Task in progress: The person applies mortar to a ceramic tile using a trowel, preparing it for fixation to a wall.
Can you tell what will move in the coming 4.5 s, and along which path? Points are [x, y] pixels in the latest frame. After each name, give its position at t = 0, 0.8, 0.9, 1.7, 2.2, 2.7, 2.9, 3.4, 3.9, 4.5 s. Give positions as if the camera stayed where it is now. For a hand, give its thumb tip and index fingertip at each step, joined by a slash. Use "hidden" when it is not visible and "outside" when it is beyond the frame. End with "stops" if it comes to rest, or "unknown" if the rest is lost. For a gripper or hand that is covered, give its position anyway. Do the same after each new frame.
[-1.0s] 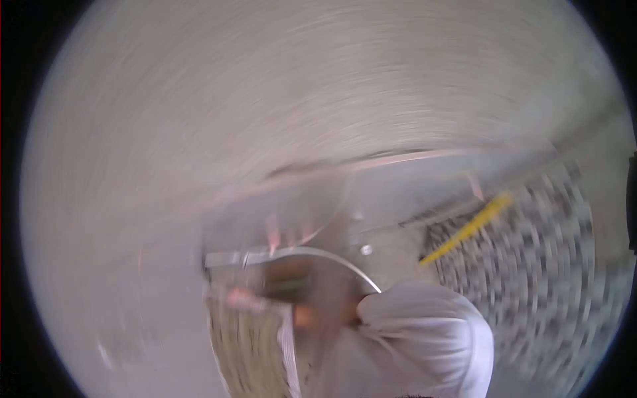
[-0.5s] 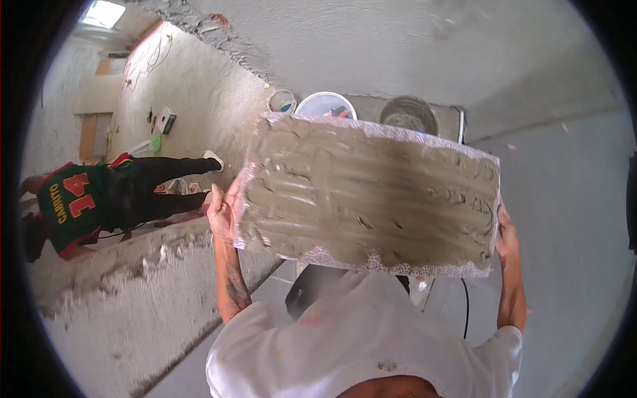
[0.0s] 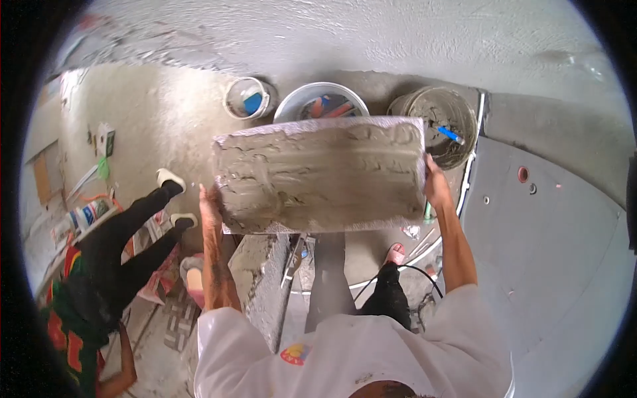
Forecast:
large rectangular ceramic tile coated with mortar: [320, 175] [329, 133] stops
trowel with blue handle: [444, 131] [444, 131] [444, 131] [459, 137] [456, 141] [449, 163] [359, 184] [244, 153] [235, 156] [233, 189]
left hand: [201, 185]/[221, 181] [342, 132]/[341, 129] [431, 141]/[427, 141] [462, 145]/[458, 145] [460, 150]/[453, 149] [446, 179]/[440, 178] [368, 212]/[364, 210] [255, 165]/[245, 161] [232, 165]/[230, 165] [233, 201]/[233, 194]
right hand: [431, 158]/[419, 155] [443, 153]/[444, 149] [443, 195]/[446, 187] [441, 248]/[441, 243] [439, 247]/[437, 244] [428, 248]/[426, 250] [414, 254]/[414, 255] [394, 261]/[397, 262] stops

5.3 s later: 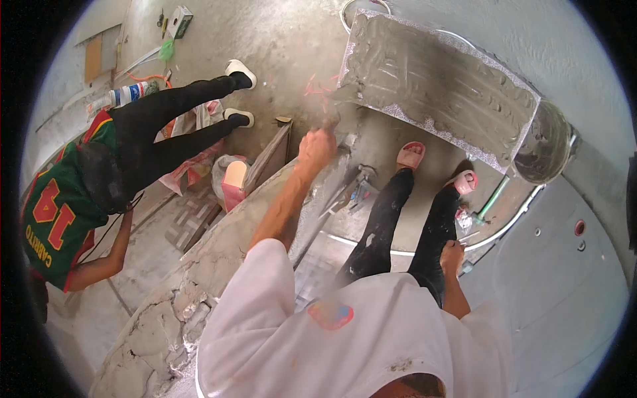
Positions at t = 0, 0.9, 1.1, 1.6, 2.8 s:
trowel with blue handle: [331, 114] [354, 115] [346, 118] [394, 109] [556, 134]
left hand: [332, 133]/[329, 125] [347, 140]/[340, 136] [347, 147]/[340, 141] [407, 134]/[400, 138] [387, 73]/[377, 67]
right hand: [450, 241]/[453, 243] [458, 237]/[459, 241] [458, 241]/[458, 245] [470, 246]/[468, 250] [530, 164]/[528, 160]

